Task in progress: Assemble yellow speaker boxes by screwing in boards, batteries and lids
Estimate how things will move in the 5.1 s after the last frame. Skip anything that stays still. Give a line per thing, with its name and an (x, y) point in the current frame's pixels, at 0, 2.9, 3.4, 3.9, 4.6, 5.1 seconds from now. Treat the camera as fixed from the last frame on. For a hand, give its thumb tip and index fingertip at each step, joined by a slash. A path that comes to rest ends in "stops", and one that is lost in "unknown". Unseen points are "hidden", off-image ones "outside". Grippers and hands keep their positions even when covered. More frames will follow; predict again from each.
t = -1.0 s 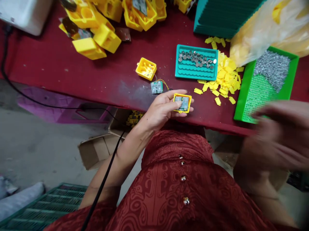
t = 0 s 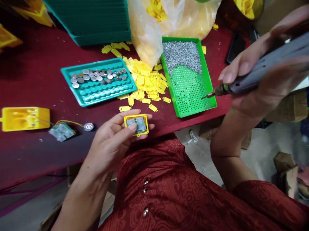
yellow speaker box: (136, 125) hidden (155, 129) (110, 143) (91, 135) (89, 130)
small circuit board: (137, 125) hidden (156, 130) (106, 143) hidden hidden
grey electric screwdriver: (270, 67) (198, 160) hidden (184, 145) stops

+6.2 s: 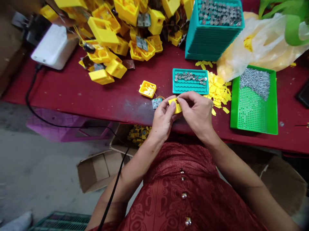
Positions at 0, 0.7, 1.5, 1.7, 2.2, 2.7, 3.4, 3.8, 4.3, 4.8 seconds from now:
yellow speaker box: (175, 106) (177, 106) (175, 106) (176, 107) (178, 110) (176, 109) (179, 109) (183, 111) (184, 112) (185, 114)
small yellow battery lid: hidden hidden hidden hidden hidden (193, 104) (193, 108) (192, 113) (197, 109) (187, 111)
left hand: (178, 99)/(177, 98) (178, 102)/(180, 98) (176, 103)/(177, 97) (179, 104)/(179, 98) (184, 109)/(181, 101) (181, 108)/(180, 103) (184, 108)/(183, 102) (189, 110)/(185, 103) (190, 113)/(186, 103) (190, 117)/(188, 103)
right hand: (180, 98)/(176, 99) (187, 89)/(190, 89) (176, 102)/(176, 103) (177, 104)/(177, 105) (182, 97)/(190, 97) (196, 105)/(192, 107) (197, 109)/(190, 108) (196, 114)/(185, 114) (200, 109)/(197, 109) (192, 112)/(192, 111)

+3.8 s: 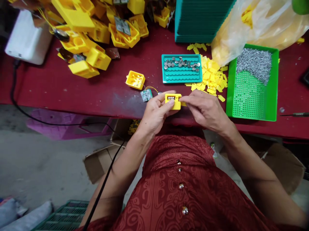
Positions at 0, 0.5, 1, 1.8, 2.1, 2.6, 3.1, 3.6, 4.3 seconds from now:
yellow speaker box: (173, 101) (175, 103) (177, 104) (179, 107) (183, 110) (190, 109) (196, 108) (200, 108) (201, 107)
grey electric screwdriver: (302, 114) (302, 114) (302, 114) (302, 114) (302, 114) (302, 114) outside outside outside
small yellow battery lid: (183, 103) (188, 98) (178, 102) (180, 105) (184, 108) (192, 106) (197, 106) (201, 106) (202, 105)
left hand: (178, 100)/(176, 93) (180, 103)/(177, 93) (182, 108)/(180, 93) (185, 108)/(182, 98) (190, 116)/(186, 101) (201, 114)/(192, 101) (207, 113)/(197, 101) (212, 113)/(201, 101) (212, 112)/(202, 99)
right hand: (187, 104)/(175, 104) (191, 99)/(188, 98) (183, 102)/(183, 101) (181, 106)/(180, 101) (185, 109)/(185, 106) (196, 106)/(191, 105) unknown

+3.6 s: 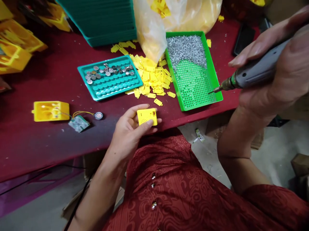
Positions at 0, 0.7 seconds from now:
grey electric screwdriver: (268, 67) (252, 61)
right hand: (305, 26)/(276, 22) (228, 57)/(228, 57)

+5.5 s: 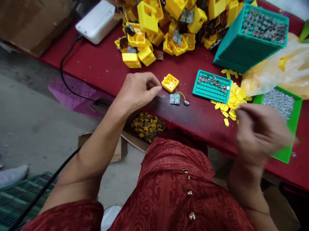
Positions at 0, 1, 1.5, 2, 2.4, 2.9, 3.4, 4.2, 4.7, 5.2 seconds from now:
yellow speaker box: (170, 83) (183, 104) (180, 94) (183, 111) (194, 110) (195, 113) (191, 108) (196, 121) (184, 114) (191, 116)
small circuit board with wired speaker: (175, 99) (185, 102) (191, 104) (190, 105) (206, 93) (210, 99) (208, 93) (214, 109) (189, 119) (191, 123)
left hand: (159, 87)/(160, 87) (186, 112)/(186, 98) (175, 87)/(181, 90) (179, 103)/(193, 110) (195, 112)/(200, 101) (198, 116)/(201, 103) (206, 112)/(197, 99) (205, 124)/(205, 111) (186, 118)/(191, 106) (198, 121)/(198, 110)
right hand: (231, 114)/(223, 109) (203, 112)/(198, 110) (202, 96)/(203, 95) (202, 93)/(202, 95) (203, 111)/(201, 110) (202, 116)/(196, 117) (223, 112)/(230, 106) (209, 112)/(211, 105) (196, 122)/(191, 119) (200, 124)/(189, 121)

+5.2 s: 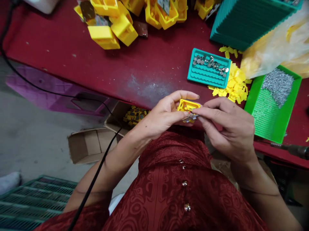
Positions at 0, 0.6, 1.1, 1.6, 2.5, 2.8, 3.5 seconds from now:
yellow speaker box: (189, 108) (190, 109) (191, 108) (192, 111) (203, 109) (215, 112) (222, 113)
small circuit board with wired speaker: (191, 117) (194, 111) (193, 112) (193, 112) (203, 109) (215, 112) (222, 114)
grey electric screwdriver: (298, 151) (298, 151) (298, 151) (298, 151) (298, 151) outside outside
left hand: (198, 113)/(197, 99) (196, 119)/(196, 98) (199, 121)/(197, 98) (201, 110)/(198, 99) (208, 111)/(207, 99) (226, 116)/(219, 102) (235, 115)/(225, 104)
right hand: (199, 116)/(188, 113) (202, 111)/(197, 110) (200, 112)/(192, 111) (204, 107)/(196, 105) unknown

